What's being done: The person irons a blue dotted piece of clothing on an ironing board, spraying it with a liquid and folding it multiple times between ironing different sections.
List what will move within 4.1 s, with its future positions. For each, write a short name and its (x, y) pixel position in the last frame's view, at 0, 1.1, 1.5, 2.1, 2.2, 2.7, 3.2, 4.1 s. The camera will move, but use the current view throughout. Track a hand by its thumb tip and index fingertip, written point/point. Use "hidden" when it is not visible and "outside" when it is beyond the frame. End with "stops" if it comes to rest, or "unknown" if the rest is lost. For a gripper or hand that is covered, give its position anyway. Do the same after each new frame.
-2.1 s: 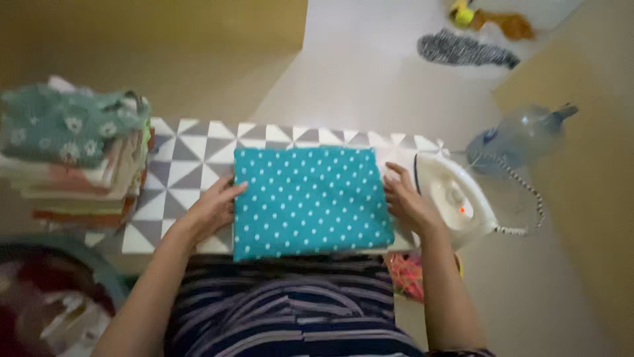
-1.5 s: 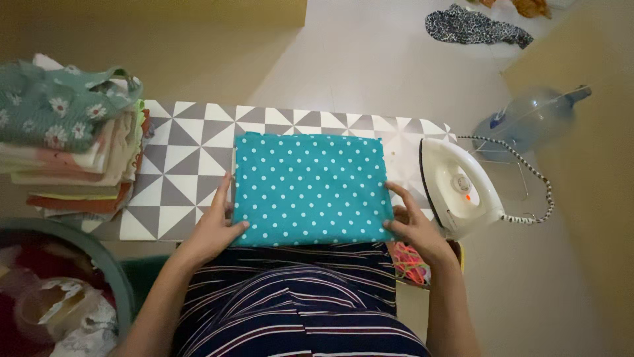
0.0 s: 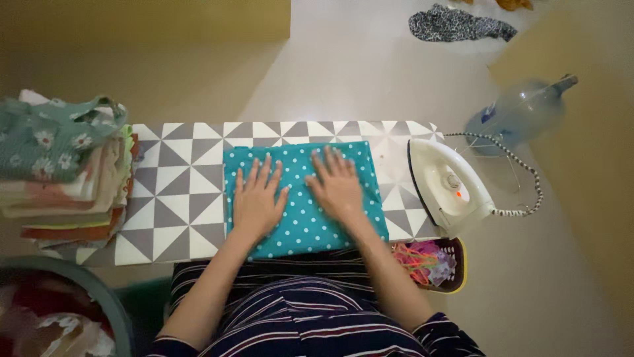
white electric iron: (448, 185) (446, 189) (361, 198) (347, 178) (333, 179) (308, 179) (371, 198) (370, 210)
left hand: (286, 192)/(280, 165) (370, 239)/(381, 214) (295, 204)/(277, 177) (257, 188)/(241, 162) (246, 181)/(229, 155) (238, 181)/(222, 158) (235, 195)/(222, 172) (228, 231)/(215, 206)
right hand: (308, 178)/(316, 151) (436, 163)/(458, 156) (347, 184)/(370, 167) (329, 156)/(359, 151) (316, 157)/(346, 149) (292, 159)/(320, 146) (356, 168)/(383, 167) (359, 185)/(387, 183)

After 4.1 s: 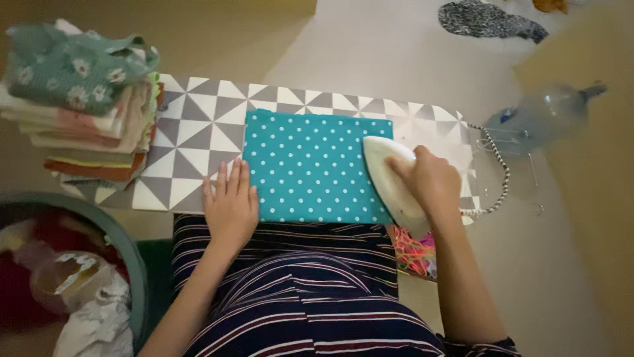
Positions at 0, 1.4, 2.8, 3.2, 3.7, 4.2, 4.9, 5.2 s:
teal polka dot cloth: (319, 168) (346, 110) (313, 159) (314, 159) (311, 157) (310, 160) (310, 190) (307, 192)
white electric iron: (401, 183) (457, 185) stops
left hand: (254, 189)/(244, 163) (283, 105)/(275, 91) (274, 155)/(269, 125) (276, 154)/(263, 125) (272, 156)/(270, 131) (268, 174)/(269, 154) (265, 189)/(246, 175) (270, 174)/(260, 165)
right hand: (388, 161)/(415, 164) (406, 93)/(403, 89) (359, 157)/(366, 158) (351, 163)/(372, 137) (313, 184)/(323, 153) (365, 175)/(369, 167) (372, 197)/(373, 194) (357, 184)/(357, 184)

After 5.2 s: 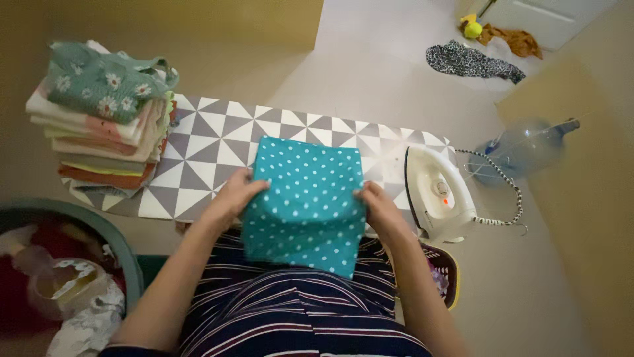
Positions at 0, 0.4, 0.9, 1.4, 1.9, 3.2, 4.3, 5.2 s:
teal polka dot cloth: (305, 203) (332, 114) (312, 181) (318, 181) (320, 179) (317, 183) stops
white electric iron: (438, 192) (438, 192) (438, 192) (438, 192) (438, 192) (438, 192) (322, 181) (431, 198)
left hand: (271, 184)/(261, 177) (272, 112)/(245, 61) (270, 195)/(244, 161) (280, 193)/(279, 159) (288, 187)/(279, 153) (343, 192)/(339, 159) (274, 170)/(269, 146) (279, 177)/(265, 152)
right hand: (352, 194)/(353, 196) (392, 134)/(393, 110) (361, 208)/(356, 195) (363, 215)/(368, 174) (358, 206)/(369, 172) (378, 192)/(393, 164) (309, 165)/(325, 151) (439, 184)/(453, 165)

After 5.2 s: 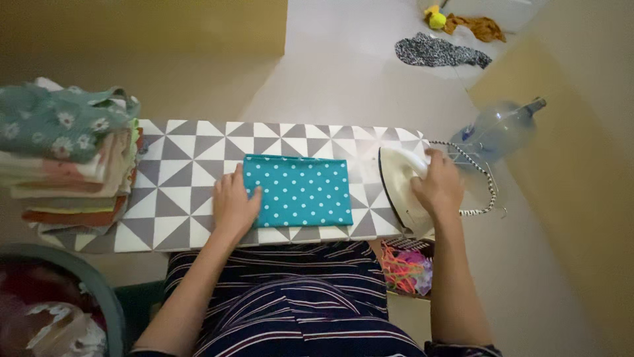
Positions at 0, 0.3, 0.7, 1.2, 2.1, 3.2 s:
teal polka dot cloth: (298, 191) (295, 193) (269, 214) (165, 196) (165, 191) (151, 184)
left hand: (255, 189)/(237, 165) (261, 187)/(245, 174) (231, 220)/(201, 188) (141, 241)/(127, 231) (130, 230)/(112, 222) (113, 254)/(102, 241)
right hand: (416, 178)/(427, 157) (353, 181)/(367, 166) (317, 199)/(323, 175) (196, 130)/(172, 113) (155, 182)/(153, 148) (151, 220)/(132, 195)

